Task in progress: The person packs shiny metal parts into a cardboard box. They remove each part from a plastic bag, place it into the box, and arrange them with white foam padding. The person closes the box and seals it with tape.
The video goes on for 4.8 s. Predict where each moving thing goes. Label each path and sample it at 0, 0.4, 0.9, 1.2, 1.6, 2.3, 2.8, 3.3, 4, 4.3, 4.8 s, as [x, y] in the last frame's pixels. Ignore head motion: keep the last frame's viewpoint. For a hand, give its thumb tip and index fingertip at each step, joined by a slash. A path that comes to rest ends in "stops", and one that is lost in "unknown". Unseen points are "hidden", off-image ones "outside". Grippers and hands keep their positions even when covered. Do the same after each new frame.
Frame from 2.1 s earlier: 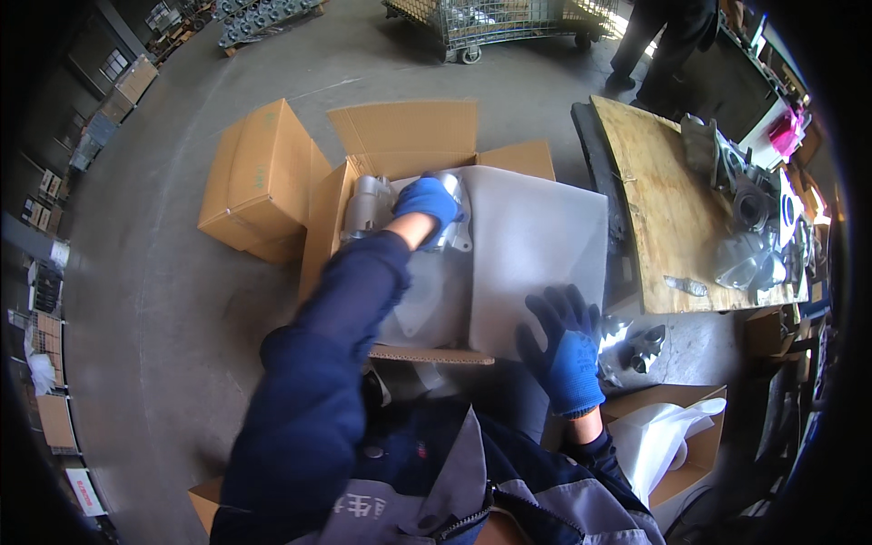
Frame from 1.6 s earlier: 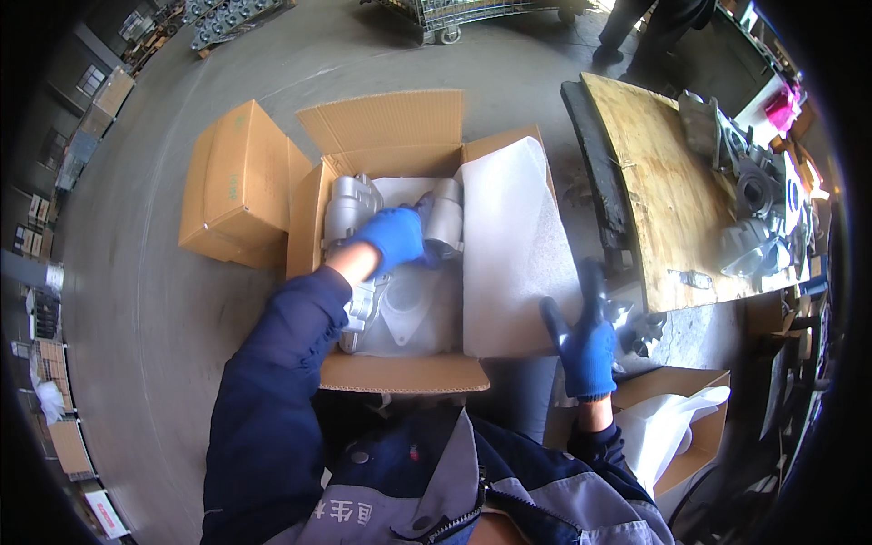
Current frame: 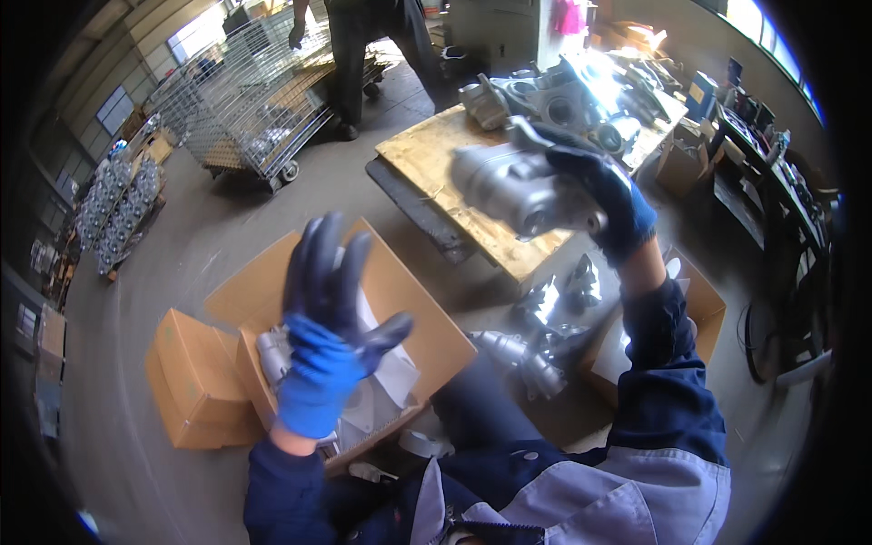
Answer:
shiny flanged metal housing: [520, 184] [314, 343] [195, 441] [177, 455] [172, 463] [182, 458] [203, 419] [460, 205] [480, 216] stops
shiny flanged metal housing: hidden hidden hidden hidden hidden hidden hidden hidden [578, 67] [598, 70] [527, 108]
left hand: [369, 315]/[317, 241] [358, 369]/[271, 308] [178, 456]/[173, 421] [180, 465]/[171, 440] [164, 452]/[149, 430] [205, 430]/[165, 428] [235, 418]/[193, 412] [454, 203]/[430, 177] [493, 234]/[472, 176] [452, 216]/[442, 154] [479, 142]/[535, 115]
right hand: [554, 171]/[538, 131] [358, 303]/[315, 238] [374, 378]/[354, 371] [403, 361]/[379, 338] [373, 437]/[337, 414] [442, 373]/[450, 361] [477, 331]/[478, 328] [589, 246]/[586, 235] [554, 63]/[568, 59] [591, 66]/[607, 58] [566, 123]/[551, 82]

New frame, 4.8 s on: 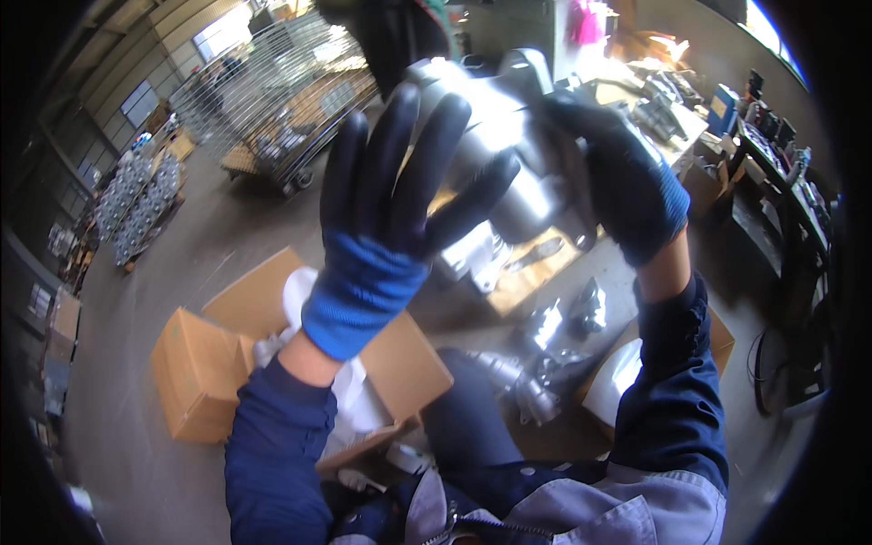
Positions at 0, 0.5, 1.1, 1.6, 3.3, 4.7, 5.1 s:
white foam sheet: [347, 388] [347, 388] [347, 388] [347, 388] [372, 340] [258, 376] [258, 376]
shiny flanged metal housing: [329, 327] [329, 327] [329, 327] [329, 327] [329, 327] [342, 316] [307, 299]
shiny flanged metal housing: [497, 147] [200, 409] [172, 474] [169, 476] [303, 370] [361, 389] [361, 389]
left hand: [452, 181]/[505, 155] [204, 445]/[197, 389] [159, 501]/[149, 450] [159, 489]/[151, 445] [313, 390]/[280, 362] [255, 351]/[251, 339] [264, 323]/[244, 309]
right hand: [555, 158]/[540, 112] [331, 390]/[302, 375] [364, 439]/[349, 418] [368, 442]/[351, 419] [424, 379]/[414, 366] [347, 331]/[333, 308] [310, 295]/[310, 286]

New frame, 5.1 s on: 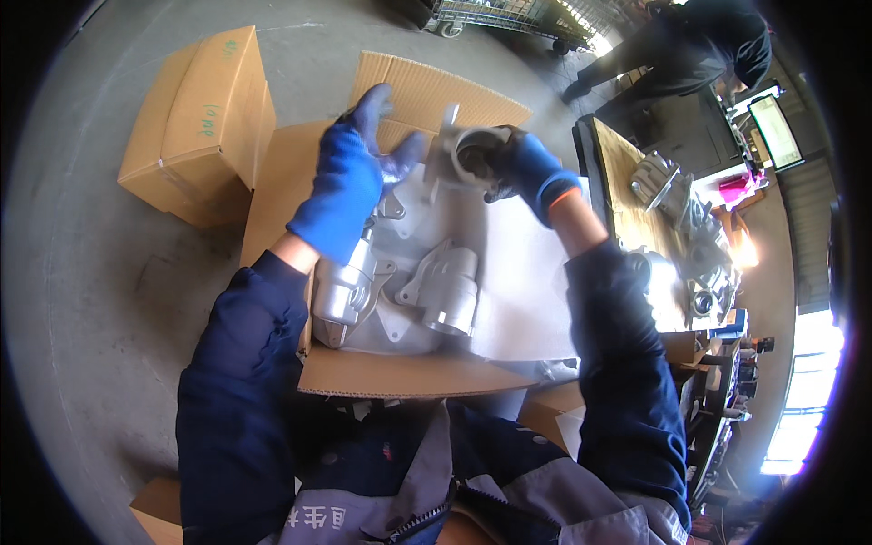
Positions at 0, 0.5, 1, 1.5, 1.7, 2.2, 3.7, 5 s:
shiny flanged metal housing: [466, 157] [450, 190] [441, 180] [447, 184] stops
shiny flanged metal housing: [444, 289] [444, 289] [444, 289] [444, 289] [435, 289] [458, 255] [439, 278] [433, 277]
left hand: [409, 140]/[389, 100] [425, 164]/[422, 171] [426, 192]/[422, 175] [430, 178]/[432, 165] [418, 168]/[429, 143] [377, 245]/[372, 184] [421, 293]/[415, 241] [347, 227]/[336, 192]
right hand: [478, 159]/[475, 146] [467, 192]/[473, 155] [440, 179]/[454, 173] [444, 230]/[461, 210] [435, 316]/[430, 267] [466, 242]/[460, 234] [545, 247]/[562, 211] [466, 248]/[452, 232]

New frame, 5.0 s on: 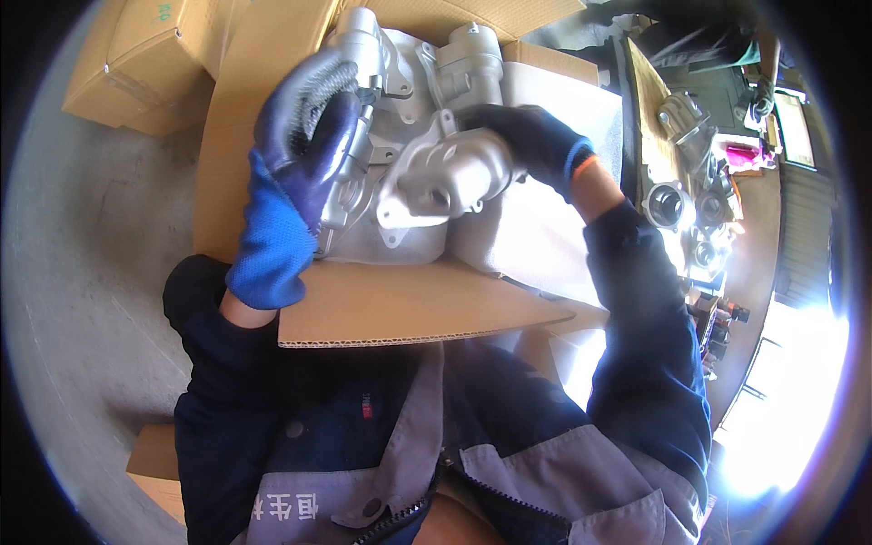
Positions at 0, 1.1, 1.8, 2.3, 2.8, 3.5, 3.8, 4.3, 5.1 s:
shiny flanged metal housing: [444, 177] [430, 213] [457, 193] [458, 191] [462, 193] [439, 185] [438, 167] [442, 164] [449, 182]
left hand: [352, 100]/[339, 57] [440, 152]/[450, 120] [432, 247]/[437, 184] [428, 238]/[431, 203] [418, 162]/[409, 141] [350, 121]/[358, 89] [348, 120]/[355, 87] [402, 144]/[419, 125] [411, 104]/[436, 89]
right hand: [488, 147]/[472, 127] [472, 260]/[485, 188] [465, 254]/[468, 173] [480, 227]/[475, 204] [576, 222]/[576, 193] [447, 173]/[459, 167] [419, 143]/[434, 143] [437, 180]/[466, 155] [446, 185]/[464, 156]

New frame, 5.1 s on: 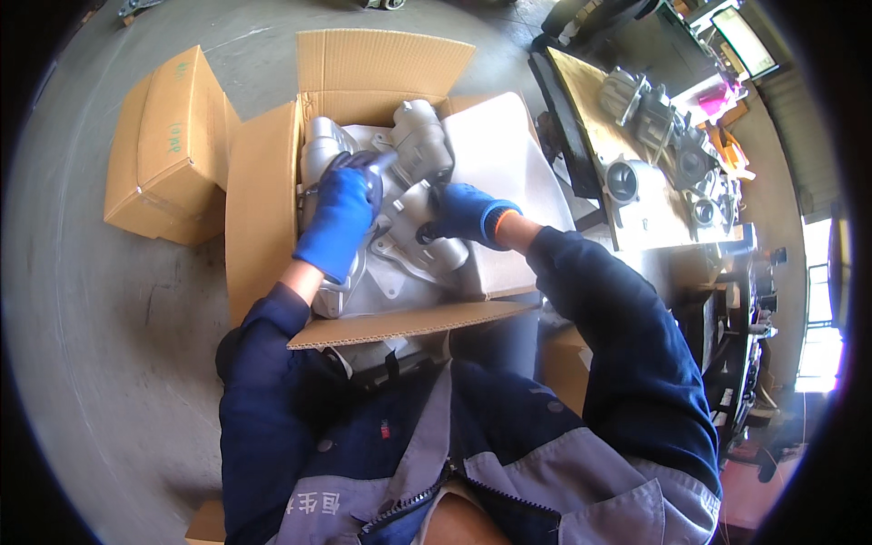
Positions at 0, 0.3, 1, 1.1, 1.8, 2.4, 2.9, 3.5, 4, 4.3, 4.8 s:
open cardboard box: [381, 204] [381, 204] [381, 204] [381, 204] [381, 204] [381, 204] [387, 194] [389, 203] [391, 199] [399, 192] [396, 200]
white foam sheet: [501, 184] [510, 192] [416, 195] [411, 191] [403, 218] [419, 224] [457, 194] stops
left hand: [377, 182]/[393, 163] [320, 158]/[322, 124] [378, 202]/[385, 185] [367, 219]/[373, 199] [312, 209]/[312, 172] [303, 222]/[308, 182] [382, 259]/[396, 195] [410, 210]/[409, 169] [389, 190]/[392, 143] [403, 76]/[402, 37] [382, 170]/[378, 137]
right hand: [425, 238]/[437, 211] [498, 197]/[521, 126] [364, 297]/[345, 267] [404, 283]/[376, 243] [382, 195]/[389, 168] [409, 180]/[411, 163] [396, 62]/[418, 5] [420, 165]/[410, 144] [410, 197]/[427, 165] [401, 200]/[411, 171] [499, 185]/[515, 164]

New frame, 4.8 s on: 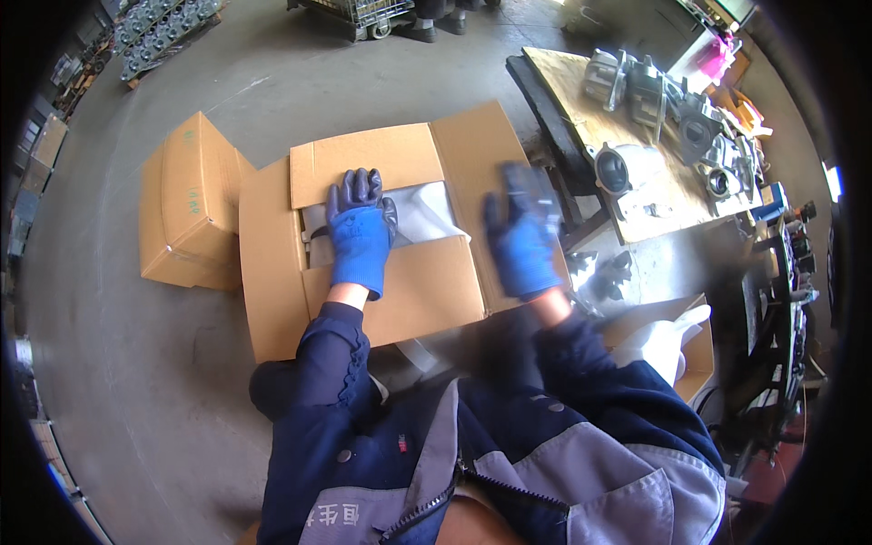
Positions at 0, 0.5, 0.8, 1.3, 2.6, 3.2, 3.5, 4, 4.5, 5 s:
open cardboard box: [391, 232] [359, 237] [343, 241] [384, 232] [384, 243] [362, 219] [353, 215] [377, 232] [406, 245] [404, 284]
left hand: [382, 203]/[373, 173] [286, 216]/[284, 198] [212, 282]/[231, 277] [340, 235]/[334, 207] [326, 185]/[294, 166] [317, 205]/[298, 184] [340, 206]/[333, 176] [366, 190]/[345, 160] [368, 200]/[358, 168] [399, 232]/[400, 191]
right hand: [485, 201]/[501, 176] [407, 258]/[399, 223] [406, 221]/[408, 208] [388, 156]/[409, 128] [490, 220]/[469, 193] [464, 238]/[466, 213] [397, 176]/[401, 141] [387, 169]/[386, 139] [435, 207]/[430, 191] [662, 224]/[653, 194]

